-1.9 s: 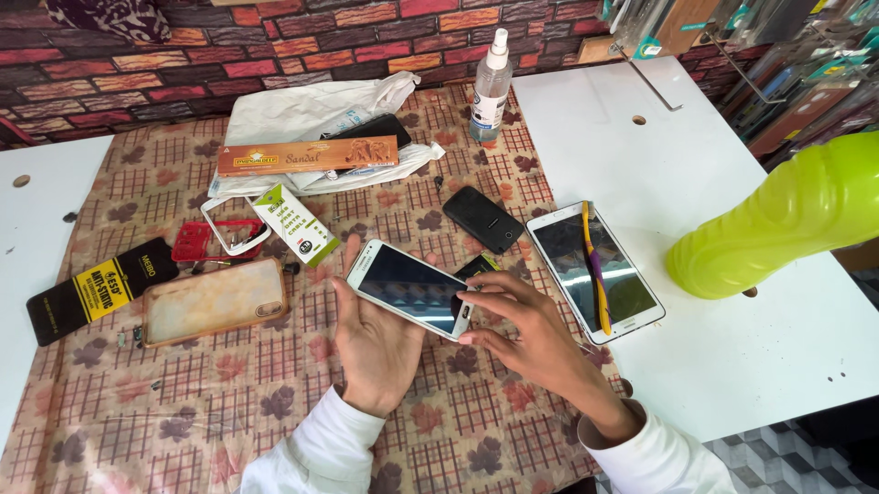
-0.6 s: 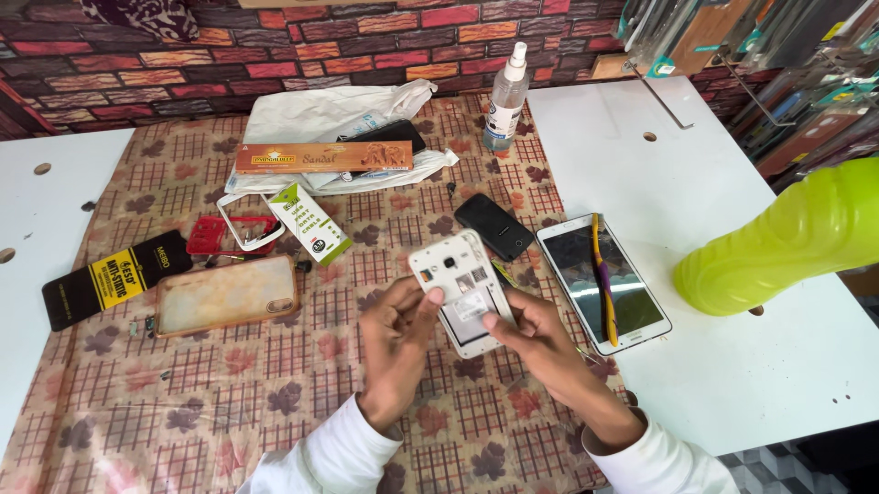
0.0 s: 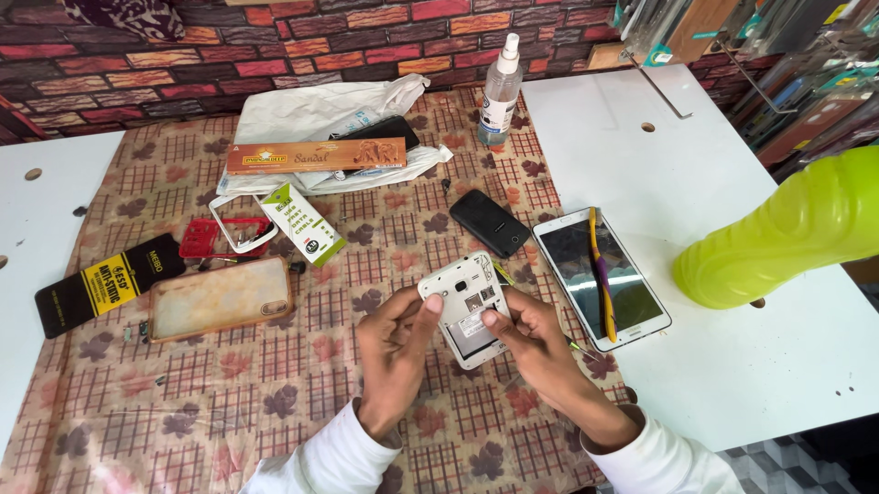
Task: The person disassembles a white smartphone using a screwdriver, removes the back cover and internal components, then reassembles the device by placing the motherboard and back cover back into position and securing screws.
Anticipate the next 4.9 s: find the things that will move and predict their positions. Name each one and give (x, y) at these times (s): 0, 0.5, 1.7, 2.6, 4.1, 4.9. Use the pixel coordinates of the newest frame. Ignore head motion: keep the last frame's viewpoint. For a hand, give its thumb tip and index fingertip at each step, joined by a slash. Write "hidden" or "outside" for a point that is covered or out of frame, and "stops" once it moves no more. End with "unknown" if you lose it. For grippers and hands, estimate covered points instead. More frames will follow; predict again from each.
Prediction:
left hand: (434, 302)/(442, 287) (434, 312)/(437, 293) (427, 303)/(430, 288) (425, 307)/(424, 275) (435, 309)/(431, 314) (445, 317)/(444, 301)
right hand: (483, 314)/(468, 308) (483, 316)/(468, 312) (475, 319)/(466, 323) (477, 319)/(466, 317) (494, 313)/(487, 310) (495, 322)/(491, 316)

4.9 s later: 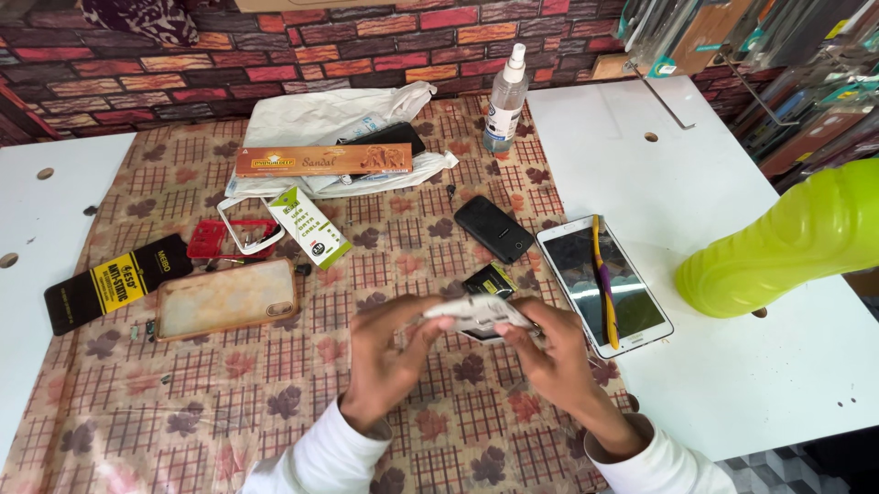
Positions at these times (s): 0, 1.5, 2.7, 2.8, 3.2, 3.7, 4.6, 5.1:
white smartphone: (478, 314) (511, 312) (484, 298) (485, 296) (482, 296) (478, 301) (478, 314) (499, 324)
left hand: (447, 319)/(447, 303) (473, 366)/(490, 345) (464, 333)/(471, 317) (439, 329)/(452, 316) (429, 305)/(426, 283) (419, 285)/(433, 276) (436, 290)/(448, 301) (462, 317)/(462, 330)
right hand: (497, 324)/(494, 318) (498, 396)/(514, 377) (503, 344)/(521, 333) (494, 339)/(516, 315) (516, 303)/(533, 278) (525, 291)/(520, 293) (504, 307)/(496, 316) (522, 300)/(515, 298)

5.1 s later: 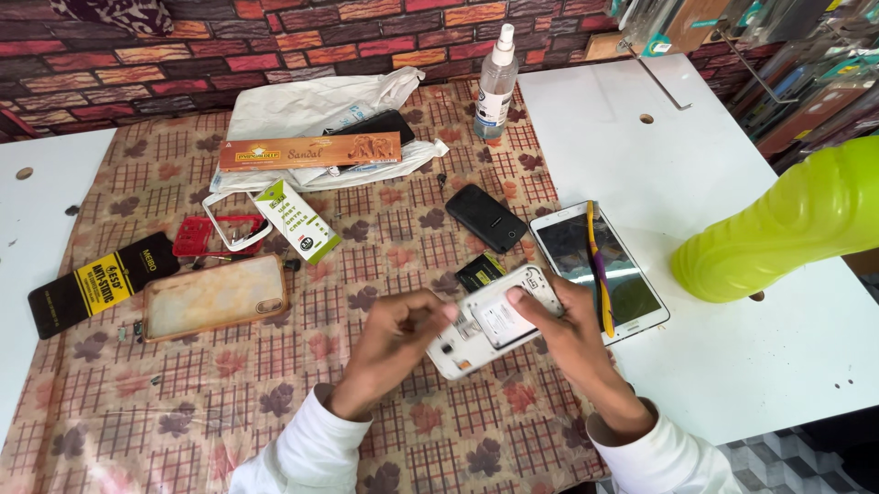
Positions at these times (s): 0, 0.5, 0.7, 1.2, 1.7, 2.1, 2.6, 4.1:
white smartphone: (492, 321) (494, 317) (476, 301) (468, 316) (457, 310) (444, 302) (478, 304) (512, 340)
left hand: (453, 314)/(454, 328) (472, 325)/(474, 319) (461, 309)/(453, 318) (457, 315)/(444, 316) (444, 311)/(440, 302) (427, 291)/(422, 279) (415, 284)/(440, 291) (490, 349)/(501, 337)
right hand: (515, 296)/(508, 294) (498, 324)/(489, 305) (489, 325)/(477, 304) (493, 327)/(484, 311) (488, 323)/(491, 319) (475, 329)/(473, 327) (518, 286)/(514, 301) (512, 299)/(510, 285)

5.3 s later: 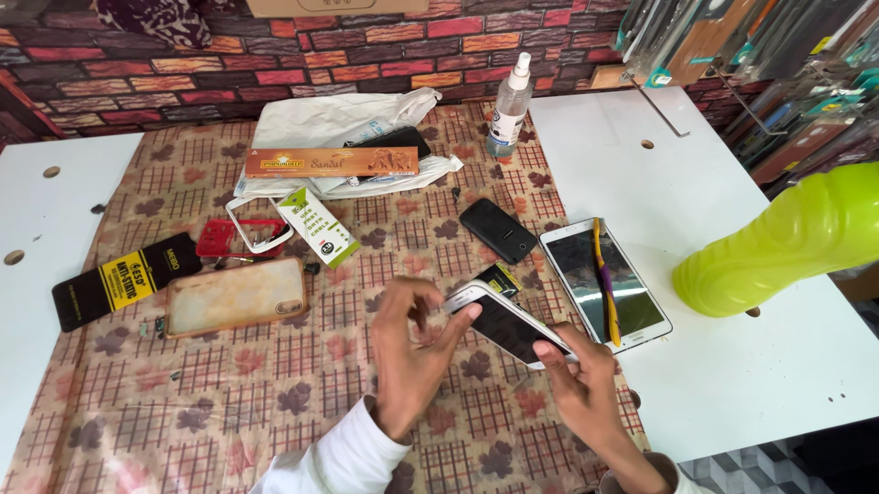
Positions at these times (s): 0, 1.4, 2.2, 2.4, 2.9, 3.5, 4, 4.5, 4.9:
white smartphone: (511, 325) (513, 402) (513, 399) (520, 381) (530, 373) (528, 375) (512, 407) stops
left hand: (472, 308)/(438, 298) (472, 447)/(499, 376) (462, 434)/(486, 384) (479, 376)/(496, 367) (460, 356)/(490, 351) (487, 371)/(482, 365) (467, 441)/(467, 400) (468, 443)/(498, 375) (467, 448)/(493, 376)
right hand: (539, 344)/(537, 346) (550, 434)/(539, 408) (550, 436)/(544, 417) (569, 411)/(558, 393) (573, 389)/(574, 361) (582, 392)/(575, 373) (575, 442)/(554, 419) (567, 458)/(548, 421) (557, 459)/(547, 426)

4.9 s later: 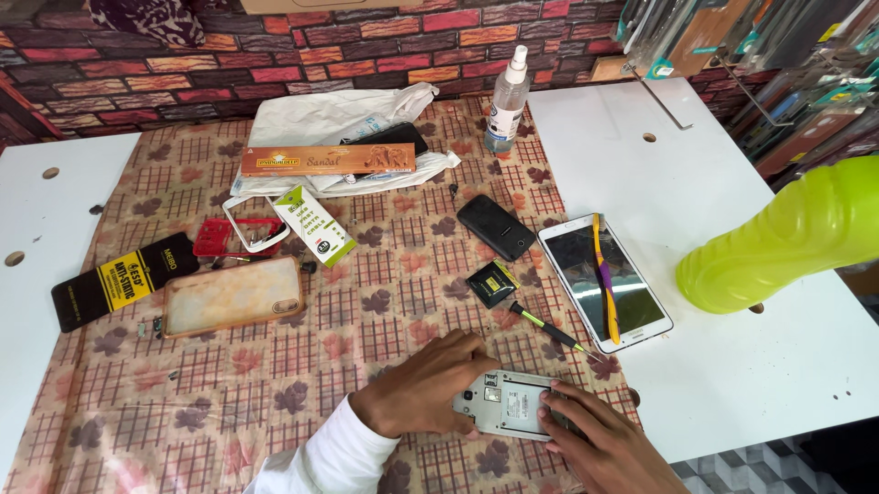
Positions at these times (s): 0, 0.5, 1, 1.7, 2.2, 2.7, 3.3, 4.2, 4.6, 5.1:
green and black screwdriver: (554, 331) (554, 331) (554, 331) (554, 331) (542, 321) (544, 315) (550, 299) (544, 308) (559, 317) (551, 322)
left hand: (465, 442)/(491, 370) (468, 444)/(488, 381) (449, 323)/(441, 305) (404, 272)/(374, 301) (411, 277)/(380, 303) (422, 293)/(392, 314) (423, 295)/(399, 309) (443, 427)/(476, 368) (450, 432)/(473, 375) (450, 432)/(471, 374)
right hand: (557, 453)/(547, 420) (531, 447)/(531, 385) (531, 446)/(532, 389) (537, 342)/(531, 318) (527, 325)/(519, 294) (532, 310)/(515, 287) (535, 301)/(535, 275) (554, 326)/(527, 282) (556, 317)/(572, 263) (549, 327)/(573, 290)

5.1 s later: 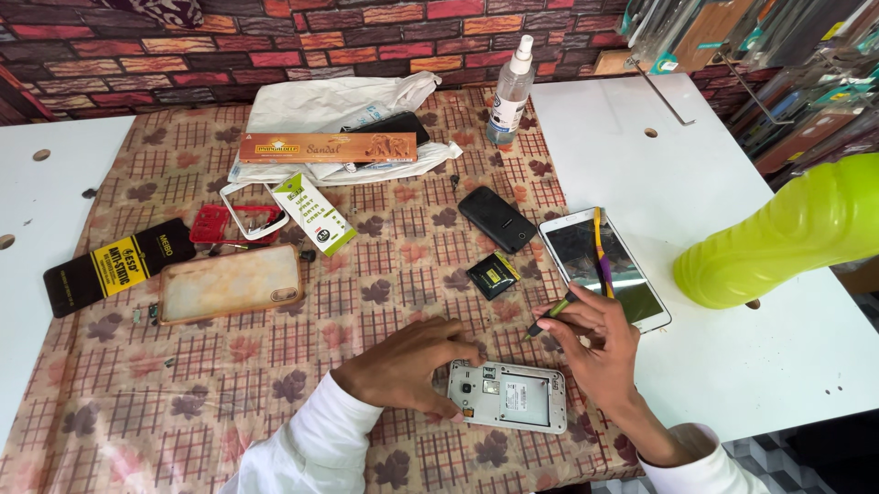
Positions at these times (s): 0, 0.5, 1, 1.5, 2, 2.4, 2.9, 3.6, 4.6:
green and black screwdriver: (551, 316) (560, 312) (551, 293) (545, 296) (547, 296) (554, 301) (553, 308) stops
left hand: (449, 424)/(470, 366) (476, 390)/(480, 346) (500, 355)/(501, 321) (500, 340)/(499, 323) (499, 341)/(499, 330) (499, 341)/(496, 333) (496, 342)/(495, 334) (496, 343)/(494, 336) (496, 368)/(488, 322)
right hand: (549, 320)/(574, 284) (564, 313)/(601, 279) (565, 289)/(596, 255) (556, 291)/(581, 260) (557, 292)/(582, 261) (566, 296)/(603, 265) (563, 305)/(610, 279) (563, 309)/(608, 282) (562, 314)/(606, 283)

